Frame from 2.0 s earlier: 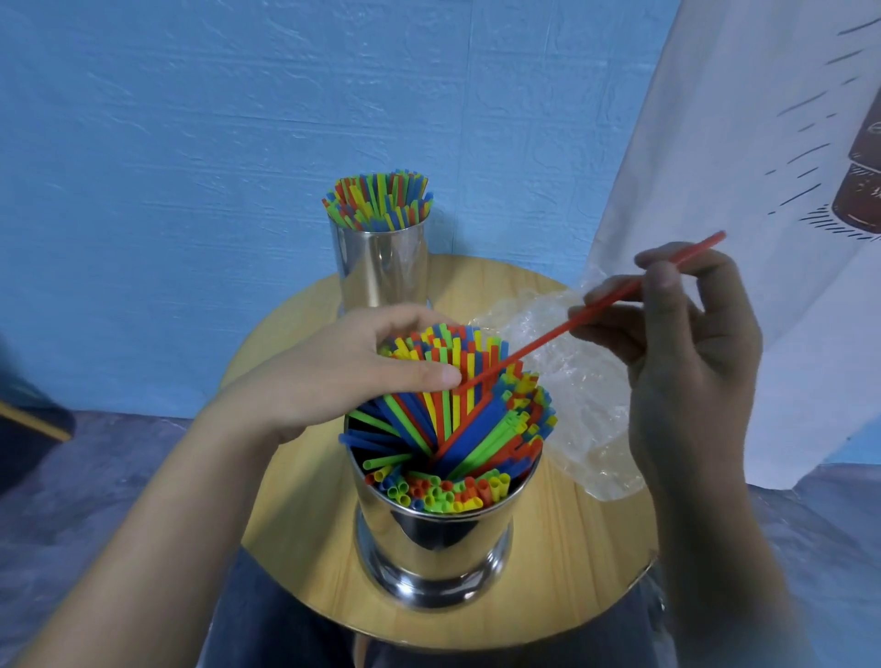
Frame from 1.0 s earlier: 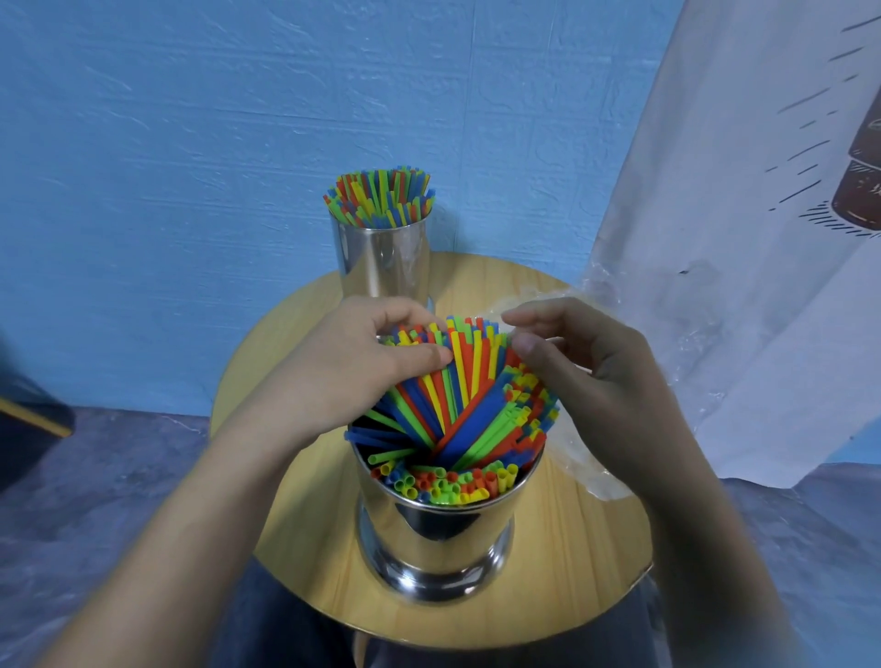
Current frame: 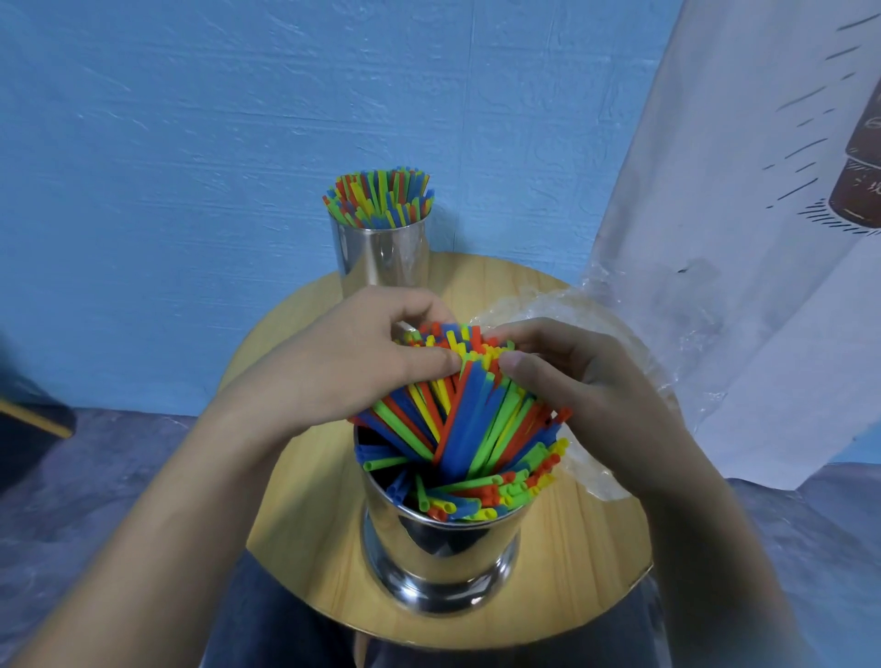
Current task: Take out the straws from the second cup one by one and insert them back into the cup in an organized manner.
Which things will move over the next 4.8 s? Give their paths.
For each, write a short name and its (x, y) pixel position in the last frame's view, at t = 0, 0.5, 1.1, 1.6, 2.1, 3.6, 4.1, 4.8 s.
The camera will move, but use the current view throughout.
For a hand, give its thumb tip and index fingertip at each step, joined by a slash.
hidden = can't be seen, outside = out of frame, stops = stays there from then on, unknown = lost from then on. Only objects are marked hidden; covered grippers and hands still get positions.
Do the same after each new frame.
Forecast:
blue plastic straw: hidden hidden (466, 326) (398, 255) (514, 280) hidden hidden hidden
blue plastic straw: hidden hidden hidden hidden hidden (418, 289) (411, 267) (574, 322)
left hand: (463, 354)/(464, 348) (476, 352)/(476, 350) (456, 277)/(459, 272) (313, 176)/(305, 159) (382, 252)/(376, 250) (348, 193)/(362, 178) (288, 196)/(291, 196) (454, 314)/(474, 309)
right hand: (512, 354)/(484, 350) (516, 351)/(488, 356) (515, 349)/(495, 320) (509, 343)/(492, 329) (598, 295)/(562, 282) (512, 343)/(494, 347) (524, 332)/(501, 326) (667, 271)/(656, 258)

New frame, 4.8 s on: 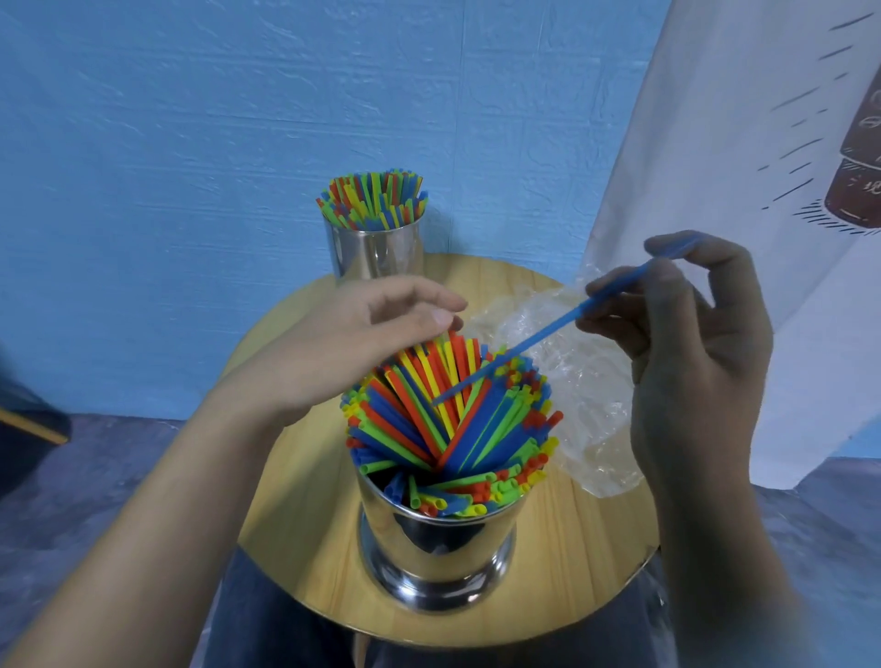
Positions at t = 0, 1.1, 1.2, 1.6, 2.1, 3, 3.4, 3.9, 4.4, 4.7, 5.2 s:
green plastic straw: hidden hidden hidden hidden (388, 254) (587, 306) (508, 371) (472, 429) stops
red plastic straw: hidden hidden hidden hidden hidden hidden hidden (454, 331) (381, 280) (405, 265) (525, 276)
left hand: (446, 314)/(466, 309) (438, 354)/(429, 331) (465, 369)/(452, 331) (455, 340)/(468, 340) (282, 160)/(287, 167) (441, 313)/(459, 310) (456, 318)/(466, 328) (451, 301)/(453, 317) (326, 169)/(346, 153) (279, 156)/(295, 153) (378, 249)/(393, 255)
right hand: (655, 268)/(643, 256) (530, 331)/(493, 340) (495, 356)/(477, 350) (517, 347)/(484, 350) (523, 345)/(487, 346) (679, 264)/(644, 273) (534, 318)/(574, 266) (505, 347)/(489, 358) (511, 344)/(494, 349) (500, 348)/(492, 343) (605, 288)/(587, 265)

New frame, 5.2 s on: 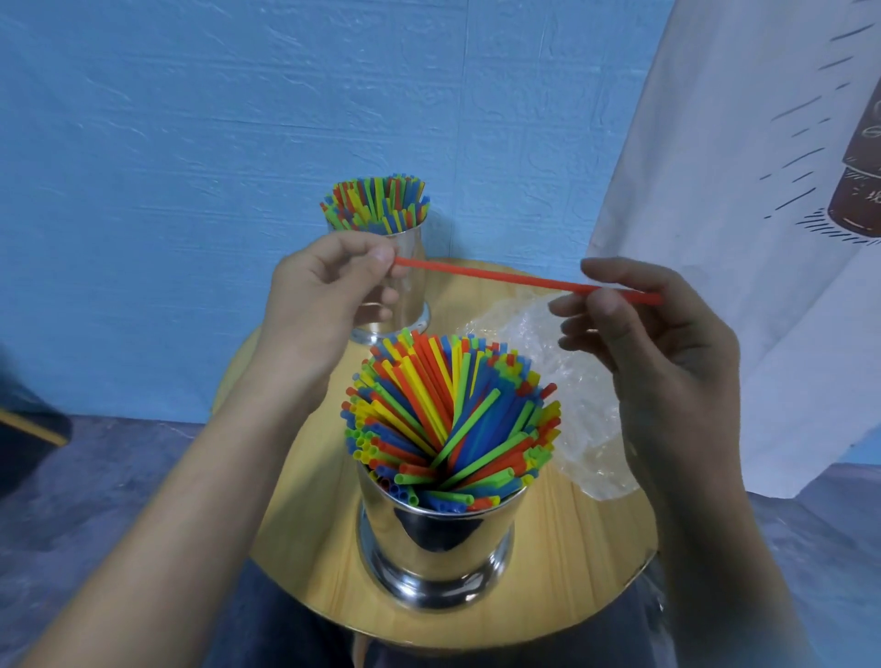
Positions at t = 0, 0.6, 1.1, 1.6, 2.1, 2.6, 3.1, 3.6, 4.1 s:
red plastic straw: (527, 281) (534, 359) (469, 415) stops
green plastic straw: hidden hidden hidden (412, 285) (414, 259) (541, 270) (585, 296) (590, 308) (617, 306)
left hand: (382, 253)/(397, 259) (448, 337)/(463, 334) (459, 312)/(456, 319) (348, 170)/(349, 176) (284, 172)/(289, 182) (386, 251)/(391, 259) (449, 331)/(446, 321) (473, 354)/(466, 346) (463, 368)/(468, 348)
right hand: (605, 293)/(587, 271) (589, 290)/(559, 319) (522, 333)/(502, 332) (503, 356)/(497, 353) (514, 339)/(500, 331) (638, 279)/(608, 264) (683, 271)/(672, 256) (680, 268)/(665, 239) (718, 265)/(737, 227)

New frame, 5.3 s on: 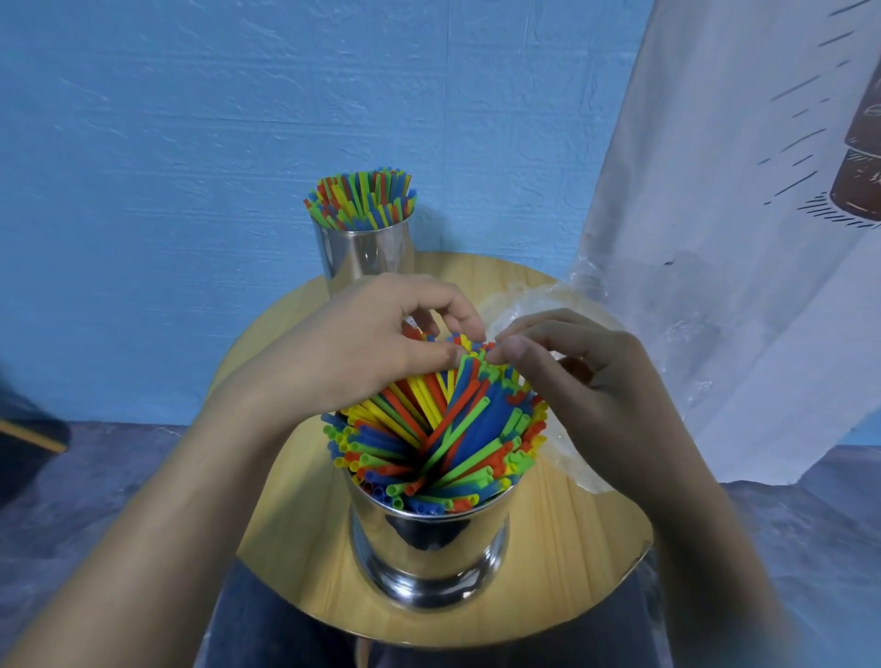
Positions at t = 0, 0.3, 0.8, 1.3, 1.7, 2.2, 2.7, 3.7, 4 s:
yellow plastic straw: hidden hidden hidden (380, 267) (426, 270) (577, 303) (585, 328) (454, 399) (454, 399)
blue plastic straw: hidden hidden hidden hidden hidden hidden hidden (382, 247) (435, 285)
left hand: (460, 353)/(482, 339) (458, 351)/(470, 340) (456, 348)/(457, 342) (298, 159)/(298, 139) (288, 205)/(287, 198) (440, 340)/(456, 331) (455, 339)/(453, 339) (253, 159)/(249, 165) (312, 200)/(309, 209)
right hand: (517, 334)/(491, 359) (519, 334)/(494, 359) (522, 338)/(495, 360) (518, 340)/(493, 356) (521, 333)/(512, 311) unknown

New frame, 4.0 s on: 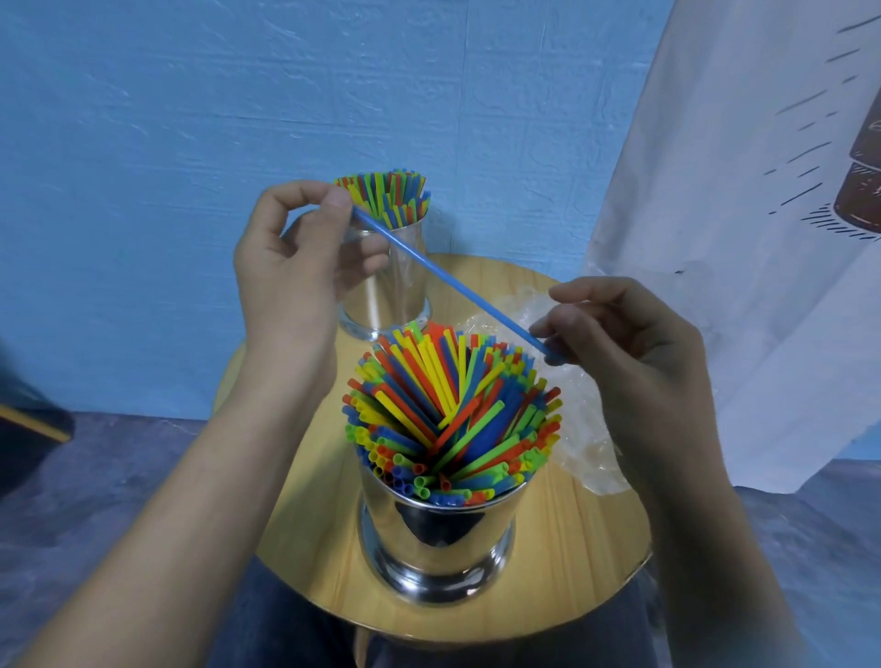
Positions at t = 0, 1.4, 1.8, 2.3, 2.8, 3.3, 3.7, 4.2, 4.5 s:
blue plastic straw: (454, 284) (660, 295) (591, 314) hidden hidden hidden hidden hidden hidden
yellow plastic straw: hidden hidden (468, 343) (463, 340) (463, 319) (483, 339) (481, 342) (406, 242) (434, 259)
red plastic straw: hidden hidden (461, 349) (456, 348) (455, 327) (474, 339) hidden hidden hidden
left hand: (337, 198)/(334, 207) (486, 338)/(489, 340) (466, 293)/(468, 308) (464, 290)/(457, 307) (458, 248)/(458, 259) (487, 292)/(489, 294) (504, 312)/(499, 314) (343, 165)/(359, 171) (355, 199)/(357, 211)
right hand: (561, 311)/(555, 302) (790, 255)/(762, 262) (636, 288)/(645, 269) (513, 330)/(500, 344) (501, 344)/(496, 344) (491, 344)/(485, 355) (487, 347)/(480, 355) (499, 350)/(479, 348) (512, 328)/(512, 319)

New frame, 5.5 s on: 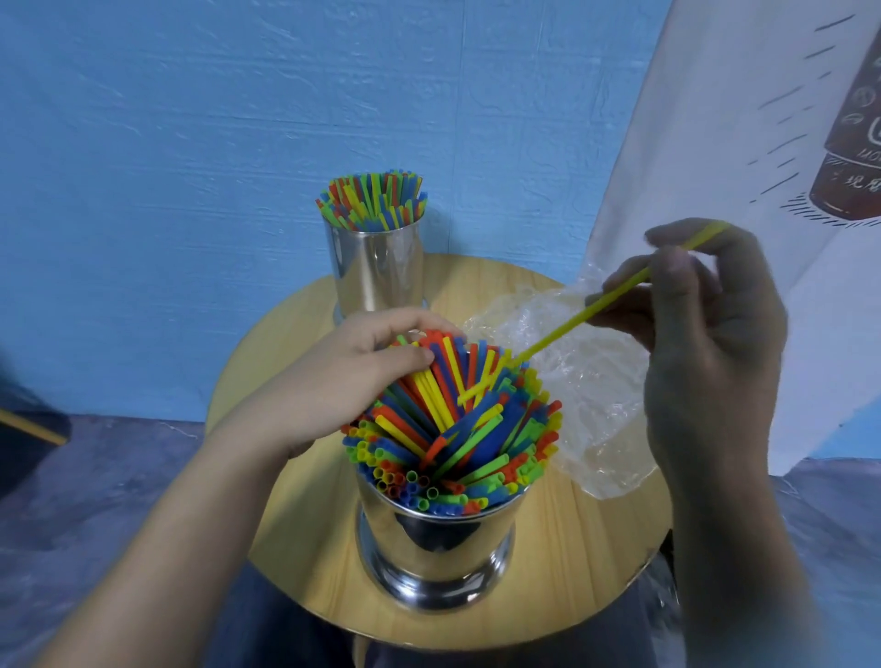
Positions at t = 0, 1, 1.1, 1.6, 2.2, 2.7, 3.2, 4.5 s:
yellow plastic straw: hidden hidden hidden hidden (475, 379) (466, 323) (421, 257) (487, 381)
left hand: (428, 346)/(462, 341) (491, 374)/(489, 333) (487, 369)/(488, 345) (487, 381)/(479, 367) (486, 364)/(477, 368) (456, 246)/(465, 245) (297, 168)/(304, 173) (451, 364)/(466, 361)
right hand: (660, 255)/(641, 247) (524, 335)/(500, 354) (521, 351)/(497, 354) (514, 347)/(483, 356) (523, 346)/(484, 357) (526, 349)/(490, 359) (524, 342)/(497, 342) (512, 338)/(506, 319)

